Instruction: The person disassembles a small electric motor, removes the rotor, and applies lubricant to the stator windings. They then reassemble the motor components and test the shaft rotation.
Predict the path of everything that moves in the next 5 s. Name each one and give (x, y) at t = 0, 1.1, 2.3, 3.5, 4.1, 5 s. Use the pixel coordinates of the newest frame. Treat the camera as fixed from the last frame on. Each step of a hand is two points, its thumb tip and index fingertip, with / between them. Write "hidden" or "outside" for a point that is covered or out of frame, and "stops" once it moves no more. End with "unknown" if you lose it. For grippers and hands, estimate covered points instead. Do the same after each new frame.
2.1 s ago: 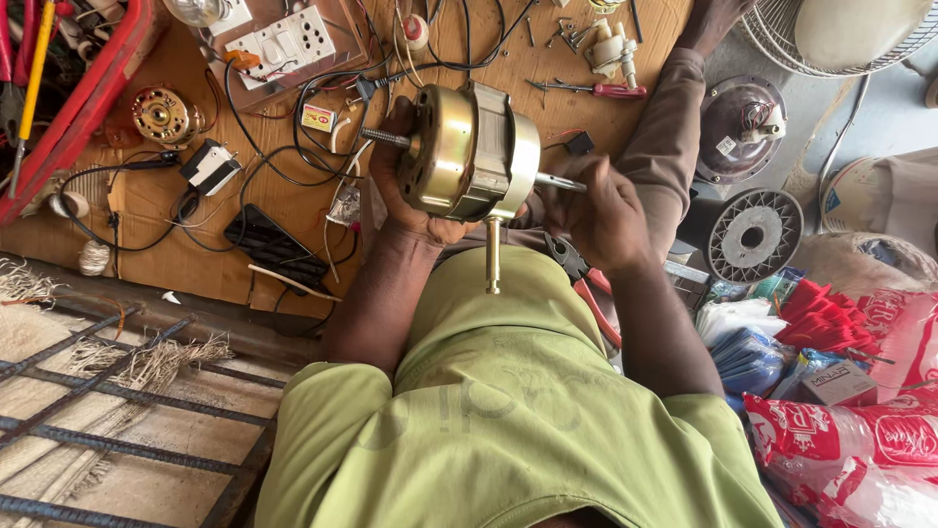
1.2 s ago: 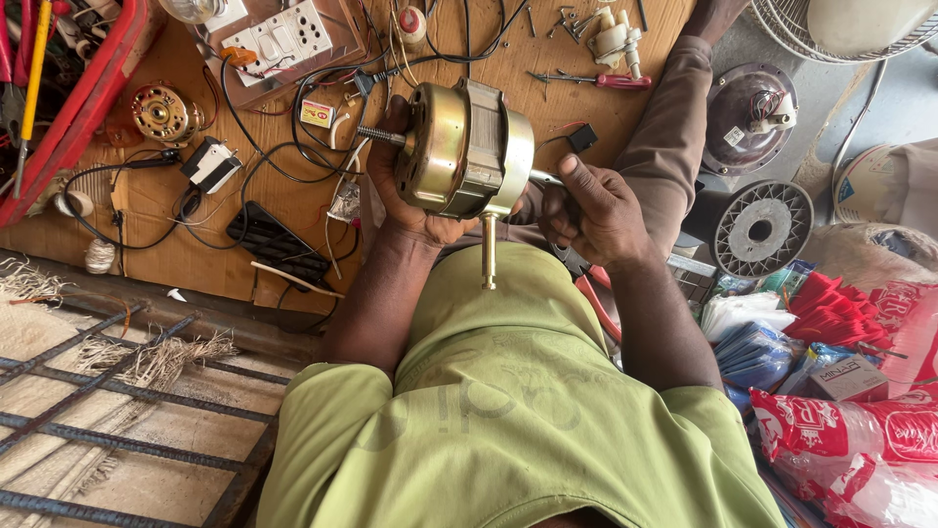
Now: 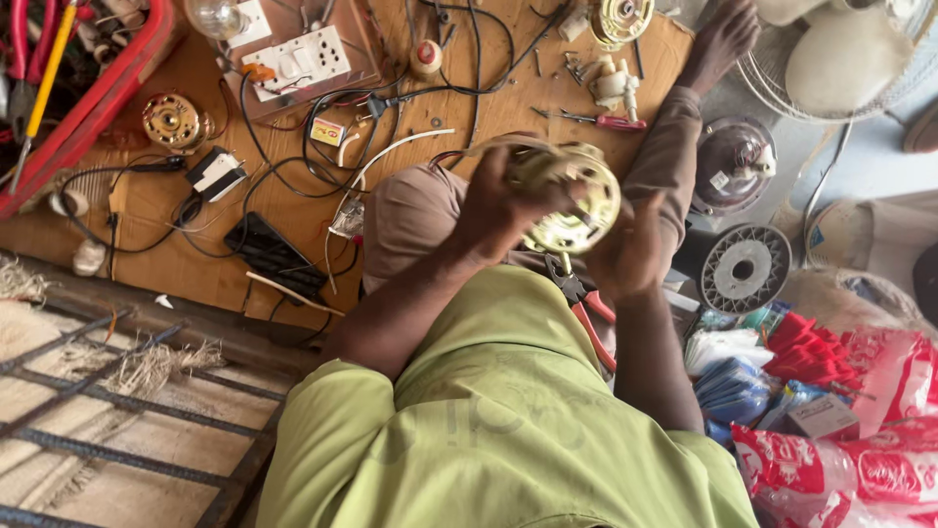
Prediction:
motor stator with copper windings and rear housing: (545, 191) (558, 177) (519, 192) (531, 183) (563, 163) (544, 179)
brass motor end cover with side pin: (577, 202) (593, 188) (545, 193) (554, 191) (563, 172) (570, 187)
metal rotor with shaft: hidden (614, 197) (562, 197) (579, 204) (587, 178) (598, 193)
left hand: (585, 203)/(558, 149) (582, 176)/(568, 142) (511, 148)/(540, 151) (505, 149)/(537, 145) (507, 130)/(539, 131) (499, 149)/(524, 150)
right hand: (655, 190)/(589, 173) (549, 230)/(602, 141) (579, 206)/(579, 188) (536, 248)/(578, 146) (558, 216)/(607, 130) (564, 222)/(612, 141)

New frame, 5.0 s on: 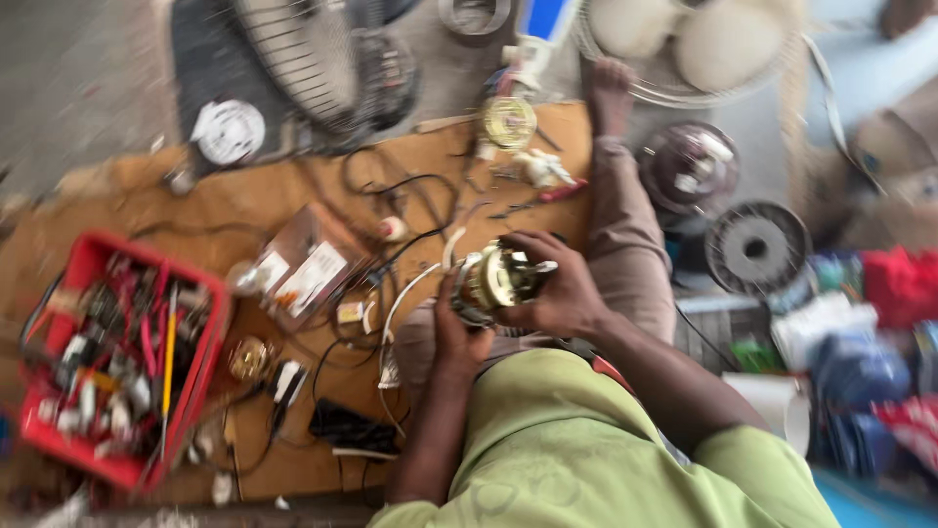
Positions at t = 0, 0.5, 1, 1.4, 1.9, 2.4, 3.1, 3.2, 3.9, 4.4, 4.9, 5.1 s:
motor stator with copper windings and rear housing: (473, 289) (458, 278) (465, 258) (467, 260) (465, 247) stops
brass motor end cover with side pin: (506, 277) (572, 246) (609, 258) (623, 275) (608, 280) (569, 267) (572, 264) (583, 264) (645, 266) (627, 265) (616, 269) (614, 268)
metal rotor with shaft: (531, 270) (528, 259) (568, 259) (594, 274) (571, 286) (530, 279) (531, 275) (540, 274) (621, 267) (606, 266) (597, 272) (594, 273)
left hand: (445, 274)/(467, 262) (427, 263)/(454, 253) (441, 237)/(462, 232) (442, 230)/(463, 237) (412, 272)/(414, 278) (502, 299)/(496, 269) (495, 292)/(494, 277) (493, 293)/(492, 280) (348, 322)/(340, 321) (373, 297)/(366, 296) (424, 258)/(413, 263) (420, 257)/(412, 265)
right hand: (500, 317)/(501, 238) (579, 242)/(559, 214) (624, 252)/(600, 231) (659, 269)/(634, 235) (627, 275)/(601, 250) (592, 265)/(561, 238) (593, 264)/(567, 233) (605, 266)/(578, 236) (678, 258)/(642, 237) (661, 258)/(632, 236) (652, 265)/(620, 243) (647, 263)/(614, 242)

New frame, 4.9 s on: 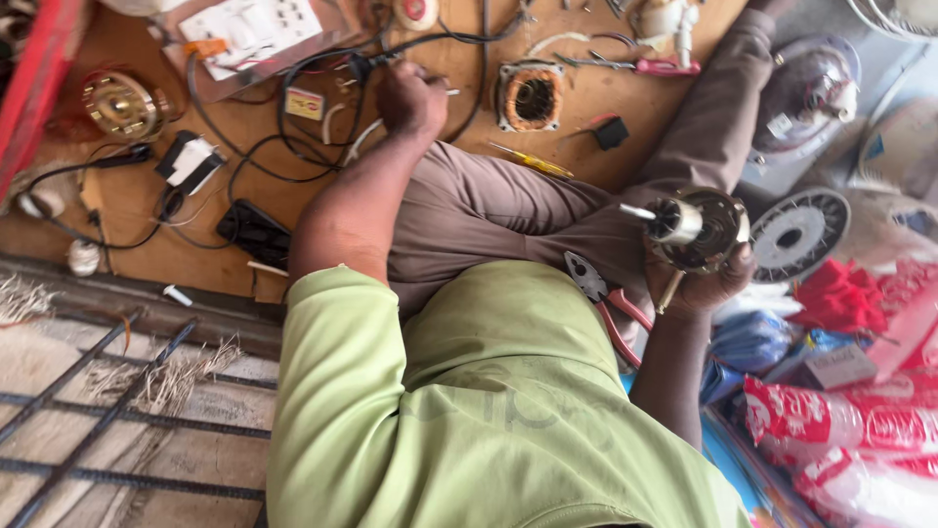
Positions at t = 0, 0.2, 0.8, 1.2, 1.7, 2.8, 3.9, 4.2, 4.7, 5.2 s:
motor stator with copper windings and rear housing: (531, 97) (531, 97) (531, 97) (531, 97) (531, 97) (531, 97) (531, 97) (531, 97) (531, 97) (543, 113)
brass motor end cover with side pin: (701, 230) (702, 228) (697, 219) (694, 239) (693, 247) (611, 217) (610, 131) (621, 100) stops
metal rotor with shaft: (676, 221) (673, 222) (645, 206) (642, 231) (635, 240) (575, 245) (455, 210) (523, 181) (628, 192) (642, 192)
left hand: (444, 80)/(426, 81) (439, 77)/(426, 84) (545, 199)/(553, 184) (561, 222)/(568, 199) (578, 247)/(581, 222) (566, 220)/(575, 230) (441, 202)/(456, 188) (519, 183)/(524, 159) (536, 123)/(492, 100) (529, 124)/(500, 100)
right hand: (750, 250)/(723, 202) (748, 246)/(718, 198) (727, 229)/(701, 186) (714, 250)/(704, 187) (710, 264)/(705, 187) (638, 217)/(605, 181) (648, 126)/(622, 118) (624, 152)/(606, 148) (645, 178)/(621, 178) (654, 185)/(634, 171)

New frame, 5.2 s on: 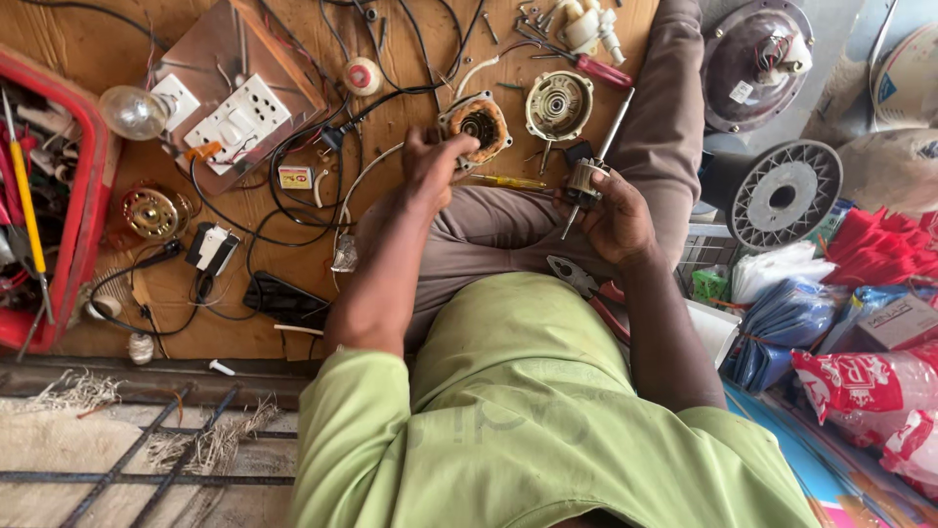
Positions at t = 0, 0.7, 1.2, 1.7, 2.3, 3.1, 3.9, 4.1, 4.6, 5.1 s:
motor stator with copper windings and rear housing: (476, 129) (392, 199) (378, 196) (393, 184) (404, 172) stops
metal rotor with shaft: (588, 180) (467, 84) (482, 88) stops
oil bottle with red nozzle cap: (362, 76) (362, 76) (362, 80) (533, 64) (528, 110) (438, 148) (433, 151) (431, 153) stops
left hand: (471, 142)/(444, 127) (398, 231)/(384, 199) (379, 228)/(372, 179) (353, 195)/(380, 172) (368, 179)/(387, 145) (371, 176)/(397, 152) stops
right hand: (598, 171)/(579, 162) (462, 87)/(487, 80) (381, 54)/(378, 81) (560, 55)/(558, 56) (559, 106)/(544, 97) (466, 150)/(481, 115) (458, 157)/(481, 113) (456, 159)/(478, 113) (452, 161)/(475, 114) (450, 163)/(471, 113)

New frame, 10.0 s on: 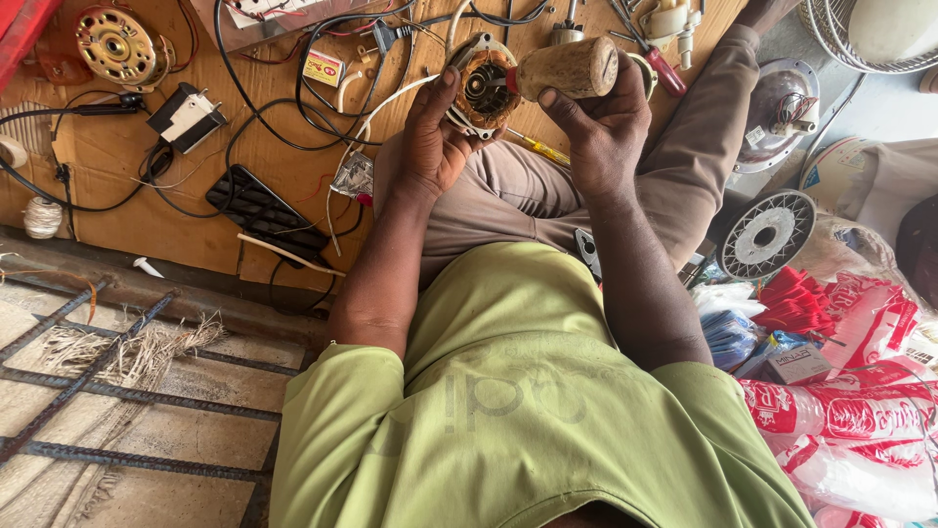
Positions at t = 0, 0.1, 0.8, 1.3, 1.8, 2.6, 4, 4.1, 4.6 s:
motor stator with copper windings and rear housing: (482, 87) (482, 86) (485, 86) (477, 44) (512, 49) (508, 58) (467, 76) (447, 84) (437, 135)
oil bottle with red nozzle cap: (566, 70) (566, 70) (628, 80) (656, 91) (635, 87) (631, 87) (632, 64) (612, 43) outside
left hand: (447, 77)/(467, 65) (447, 77)/(467, 67) (471, 102)/(454, 66) (484, 106)/(446, 33) (513, 123)/(462, 23) (505, 128)/(455, 26) (451, 121)/(414, 48) (427, 128)/(394, 63) (412, 149)/(398, 110)
right hand: (548, 95)/(587, 50) (548, 95)/(586, 49) (648, 81)/(621, 82) (670, 91)/(654, 93) (638, 88)/(644, 89) (624, 92)/(640, 83) (637, 61)/(634, 60) (631, 42)/(611, 41) outside

